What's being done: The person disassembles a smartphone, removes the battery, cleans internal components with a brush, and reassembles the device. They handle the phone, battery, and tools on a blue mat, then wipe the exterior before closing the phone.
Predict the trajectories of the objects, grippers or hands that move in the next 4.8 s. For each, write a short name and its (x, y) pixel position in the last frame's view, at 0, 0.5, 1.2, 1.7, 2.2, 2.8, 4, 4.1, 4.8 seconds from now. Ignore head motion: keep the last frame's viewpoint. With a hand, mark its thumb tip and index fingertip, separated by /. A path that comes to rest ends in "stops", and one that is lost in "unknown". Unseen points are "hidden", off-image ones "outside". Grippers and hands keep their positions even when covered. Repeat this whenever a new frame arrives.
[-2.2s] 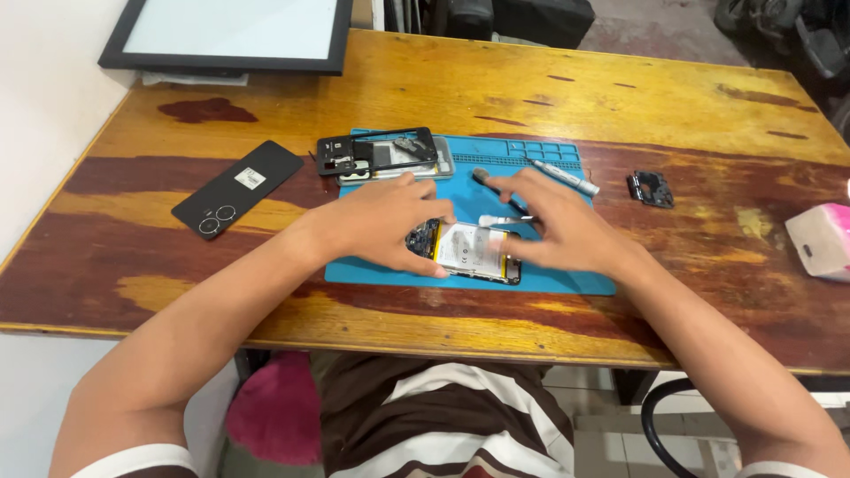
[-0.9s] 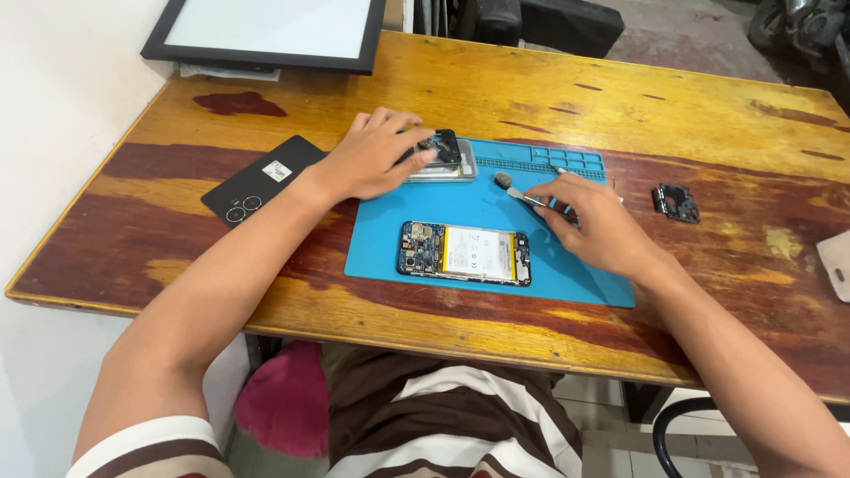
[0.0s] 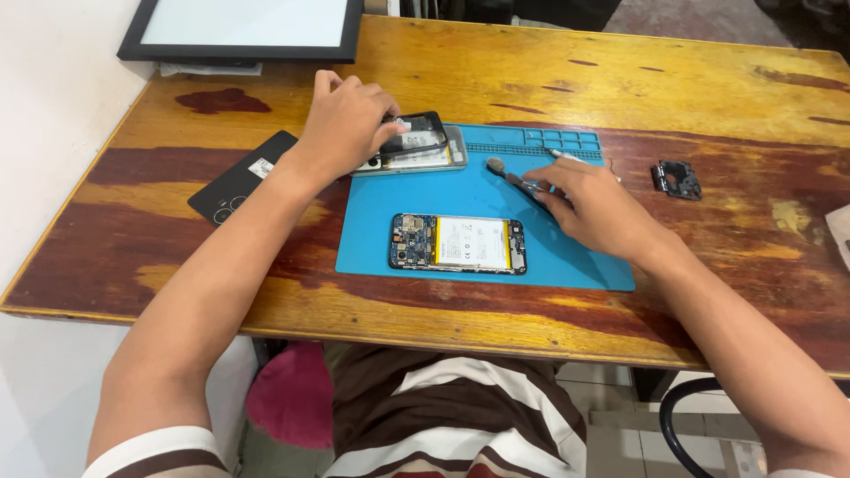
black plastic phone midframe: (402, 138) (382, 137) stops
small black phone part with silver plate: (397, 126) (487, 172) (503, 195) (498, 198) (500, 200) (494, 198) (520, 169) (534, 161) (587, 181)
left hand: (419, 124)/(403, 110) (473, 183)/(472, 155) (487, 232)/(486, 179) (490, 230)/(495, 192) (487, 215)/(491, 193) (486, 188)/(483, 193) (453, 183)/(461, 178) (450, 184)/(455, 178) (451, 190)/(448, 183)
right hand: (542, 198)/(528, 176) (517, 201)/(529, 175) (529, 185)/(531, 206) (525, 187)/(533, 214) (521, 192)/(532, 221) (521, 193)/(527, 214) (546, 167)/(545, 168) (557, 156)/(559, 166) (580, 143)/(593, 160)

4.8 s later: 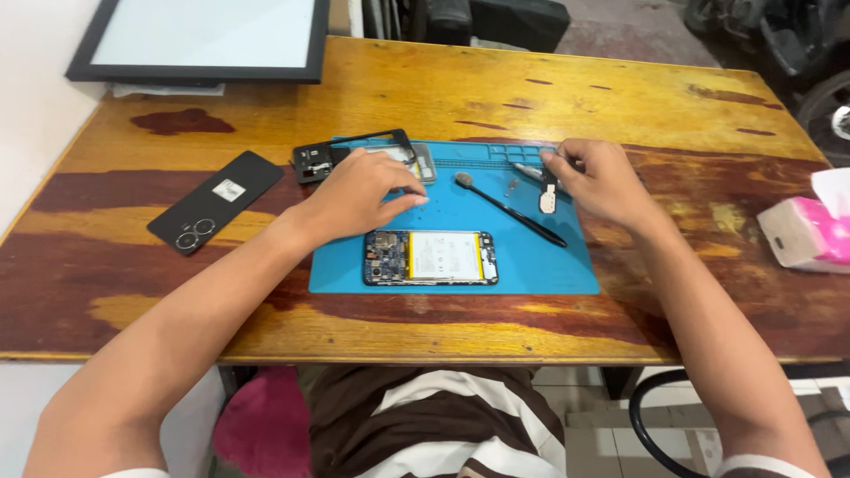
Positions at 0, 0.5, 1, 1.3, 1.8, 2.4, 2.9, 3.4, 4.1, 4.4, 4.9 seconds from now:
black plastic phone midframe: (353, 151) (364, 155) (375, 152) (392, 147) (438, 221) (437, 232) (439, 232) (441, 221) (446, 218) (444, 231) (440, 249)
thin silver metal tool: hidden (553, 168) (539, 176) (540, 180) (536, 186) (526, 193) (529, 194) (547, 199) stops
left hand: (421, 205)/(417, 198) (386, 195)/(360, 106) (373, 192)/(360, 98) (381, 190)/(378, 98) (411, 250)/(424, 185) (401, 265)/(430, 189) (405, 261)/(431, 184) (418, 251)/(427, 185) (426, 221)/(426, 216) (412, 257)/(417, 207) (392, 284)/(409, 215)
right hand: (540, 157)/(552, 172) (533, 175)/(545, 165) (525, 184)/(531, 179) (522, 187)/(528, 180) (515, 192)/(524, 183) (524, 197)/(515, 186) (518, 199)/(515, 186) (483, 248)/(479, 200) (487, 245)/(482, 206) (487, 257)/(476, 210) (485, 280)/(471, 218)

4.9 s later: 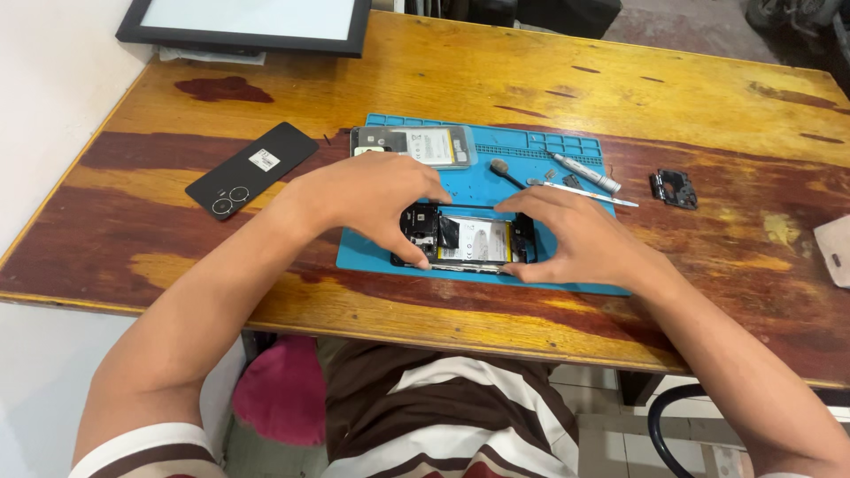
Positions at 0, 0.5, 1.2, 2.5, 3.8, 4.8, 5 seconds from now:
black plastic phone midframe: (469, 236) (466, 243) (462, 243) (460, 245) (458, 245) (452, 241) (454, 237)
left hand: (417, 268)/(439, 200) (411, 284)/(440, 207) (401, 281)/(434, 208) (389, 275)/(444, 202) (388, 274)/(433, 212) (388, 280)/(428, 216) (418, 252)/(418, 221)
right hand: (512, 272)/(503, 208) (506, 291)/(499, 221) (506, 295)/(499, 221) (523, 294)/(501, 212) (515, 289)/(509, 220) (505, 287)/(496, 206) (504, 274)/(500, 213)

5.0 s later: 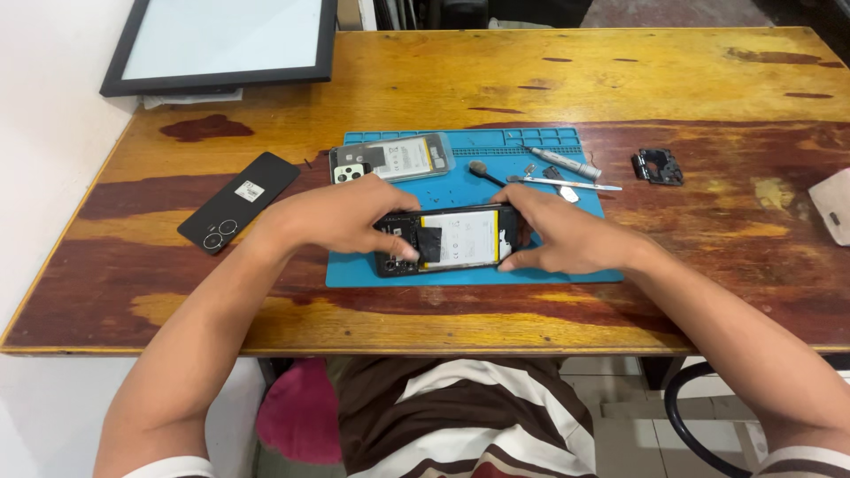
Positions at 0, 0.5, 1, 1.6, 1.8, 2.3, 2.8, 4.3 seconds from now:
opened smartphone with white battery: (446, 240) (453, 197) (469, 189) (481, 213) (485, 209) (470, 173) (473, 186) (469, 184)
black plastic phone midframe: (446, 240) (453, 197) (469, 189) (481, 213) (485, 209) (470, 173) (473, 186) (469, 184)
left hand: (412, 260)/(409, 230) (417, 172)/(403, 187) (430, 159)/(413, 183) (447, 180)/(439, 188) (448, 177)/(439, 197) (420, 151)/(435, 191) (427, 164)/(435, 207) (420, 137)/(435, 158)
right hand: (500, 271)/(489, 211) (513, 181)/(500, 162) (538, 156)/(519, 153) (543, 156)/(553, 187) (556, 145)/(559, 182) (541, 157)/(536, 200) (541, 166)/(532, 202) (534, 160)/(515, 167)

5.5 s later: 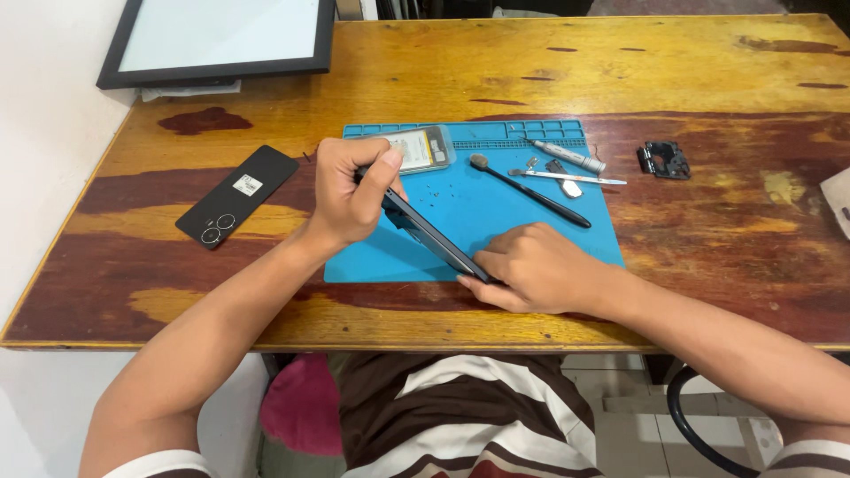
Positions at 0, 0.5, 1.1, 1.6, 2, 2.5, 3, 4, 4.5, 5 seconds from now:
opened smartphone with white battery: (425, 228) (430, 211) (463, 171) (463, 160) (486, 144) (482, 155) (471, 160) (475, 204) (471, 185) (440, 192)
black plastic phone midframe: (425, 228) (430, 211) (463, 171) (463, 160) (486, 144) (482, 155) (480, 171) (475, 204) (471, 185) hidden
left hand: (395, 152)/(385, 195) (389, 117)/(386, 164) (380, 112)/(407, 158) (376, 103)/(409, 149) (416, 134)/(431, 129) (437, 155)/(423, 139) (397, 163)/(400, 166) (422, 170)/(432, 148) (464, 183)/(436, 140) (455, 203)/(458, 150)
right hand: (464, 289)/(503, 277) (478, 248)/(506, 262) (529, 153)/(505, 209) (544, 145)/(507, 183) (560, 127)/(525, 170) (540, 149)/(530, 148) (535, 193)/(526, 170) (495, 271)/(466, 187) (497, 218)/(472, 203) (452, 295)/(452, 212)

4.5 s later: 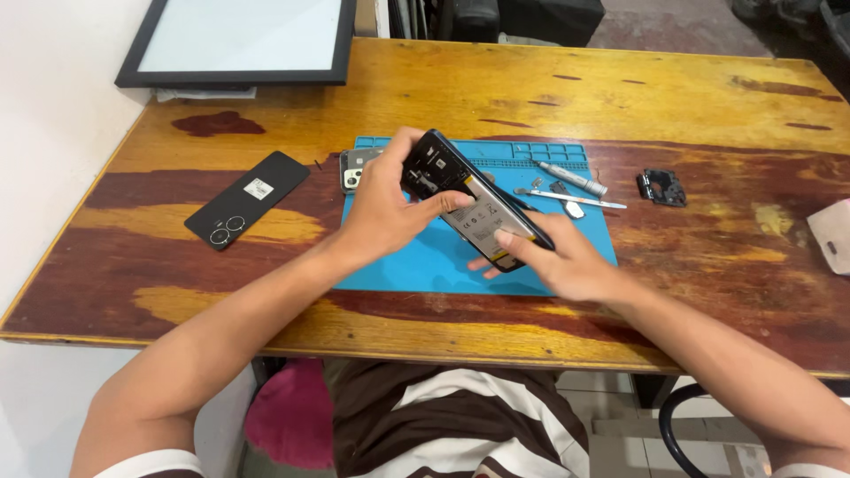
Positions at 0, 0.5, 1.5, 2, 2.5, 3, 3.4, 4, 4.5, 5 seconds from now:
opened smartphone with white battery: (475, 202) (443, 207) (416, 184) (430, 196) (436, 202) (436, 202) (435, 201) (440, 203) (435, 197) (430, 192)
black cleaning brush: (523, 204) (523, 204) (521, 178) (511, 191) (500, 229) (480, 247) (512, 213) (464, 229) (462, 230) (478, 158)
left hand: (469, 200)/(443, 156) (458, 218)/(462, 167) (410, 167)/(450, 146) (413, 144)/(473, 158) (411, 161)/(484, 161) (408, 160)/(477, 167) (409, 155)/(474, 168) (407, 138)/(487, 167) (401, 136)/(483, 166) (393, 125)/(477, 157)
right hand: (499, 235)/(474, 219) (452, 308)/(456, 226) (533, 189)/(533, 181) (520, 205)/(513, 193) (514, 233)/(509, 221) (497, 250)/(504, 248) (503, 224)/(509, 225) (483, 232)/(492, 220) (481, 228)/(494, 213) (493, 171)/(505, 169)

